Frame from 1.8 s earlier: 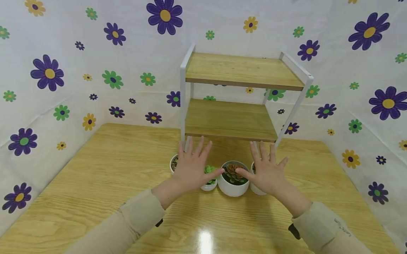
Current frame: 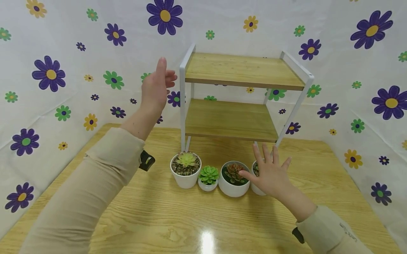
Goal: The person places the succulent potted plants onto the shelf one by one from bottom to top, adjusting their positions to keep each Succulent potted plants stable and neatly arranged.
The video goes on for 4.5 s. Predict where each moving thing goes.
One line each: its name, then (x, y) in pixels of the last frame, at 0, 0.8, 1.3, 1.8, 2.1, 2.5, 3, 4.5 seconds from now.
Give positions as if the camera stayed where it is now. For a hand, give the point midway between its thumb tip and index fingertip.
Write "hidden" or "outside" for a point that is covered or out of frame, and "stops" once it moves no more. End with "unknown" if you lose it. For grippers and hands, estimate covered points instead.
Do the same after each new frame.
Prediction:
green succulent in tall white pot: (258, 182) (258, 182) (258, 182) (258, 182) (258, 182) (260, 177) (263, 178) (259, 141)
left hand: (166, 70) (179, 69) stops
right hand: (238, 156) (239, 156) (249, 155) (263, 160) (261, 168) (258, 172) (261, 172) (258, 135)

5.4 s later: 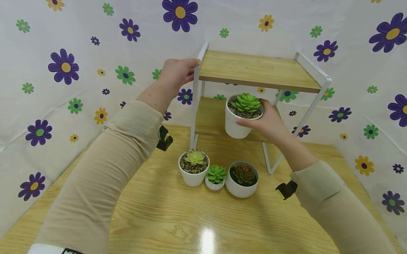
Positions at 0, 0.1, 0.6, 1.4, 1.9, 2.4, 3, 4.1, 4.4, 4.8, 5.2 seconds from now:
green succulent in tall white pot: (243, 116) (238, 113) (225, 107) (220, 108) stops
right hand: (238, 110) (234, 108) (221, 102) (217, 102) (216, 104) (217, 105) (227, 115) (247, 164) (246, 169) (243, 172) (239, 176)

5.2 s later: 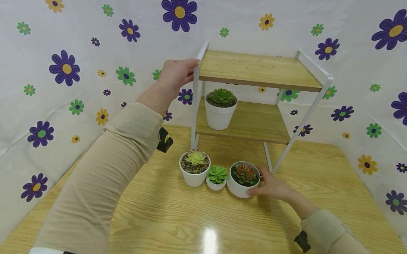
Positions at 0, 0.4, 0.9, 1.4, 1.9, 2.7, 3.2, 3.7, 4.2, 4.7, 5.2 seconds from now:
reddish succulent in wide white pot: (244, 179) (244, 179) (244, 180) (246, 177) (250, 176) (260, 171) (264, 167) (269, 156) (273, 142) (275, 127) (271, 117)
right hand: (240, 176) (238, 174) (238, 173) (240, 170) (244, 169) (253, 165) (257, 161) (263, 151) (266, 137) (269, 123) (262, 112)

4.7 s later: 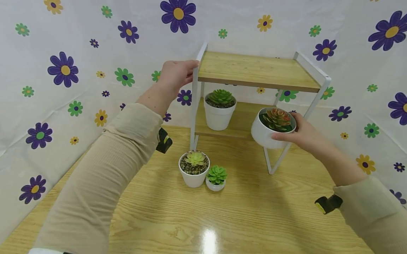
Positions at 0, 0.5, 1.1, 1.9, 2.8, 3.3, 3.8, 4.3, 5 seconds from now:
reddish succulent in wide white pot: (273, 128) (270, 117) (267, 115) (261, 118) stops
right hand: (267, 123) (261, 113) (259, 110) (258, 112) (259, 117) (264, 125) (259, 136) (248, 151) (227, 170)

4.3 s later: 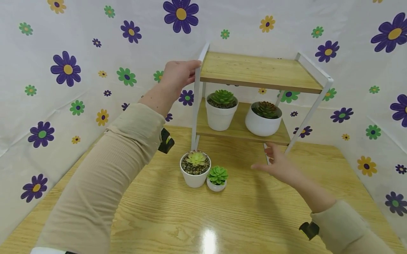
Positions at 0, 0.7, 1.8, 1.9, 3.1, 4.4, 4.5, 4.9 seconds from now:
green succulent in small ribbed white pot: (218, 179) (218, 179) (217, 178) (217, 178) (220, 178) (241, 145) (243, 140) (250, 123)
right hand: (249, 151) (228, 171) (213, 175) (212, 175) (213, 174) (233, 145) (235, 141) (240, 124)

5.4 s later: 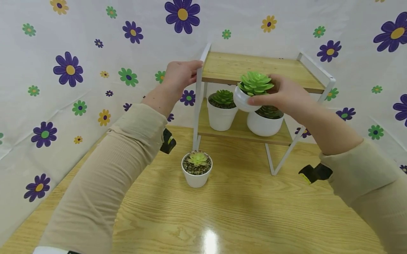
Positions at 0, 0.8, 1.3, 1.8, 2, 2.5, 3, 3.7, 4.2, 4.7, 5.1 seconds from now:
green succulent in small ribbed white pot: (252, 91) (245, 49) (239, 52) (233, 56) stops
right hand: (241, 93) (233, 55) (228, 55) (224, 58) (223, 60) (228, 63) (242, 79) (222, 147) (210, 165) (203, 166) (196, 164)

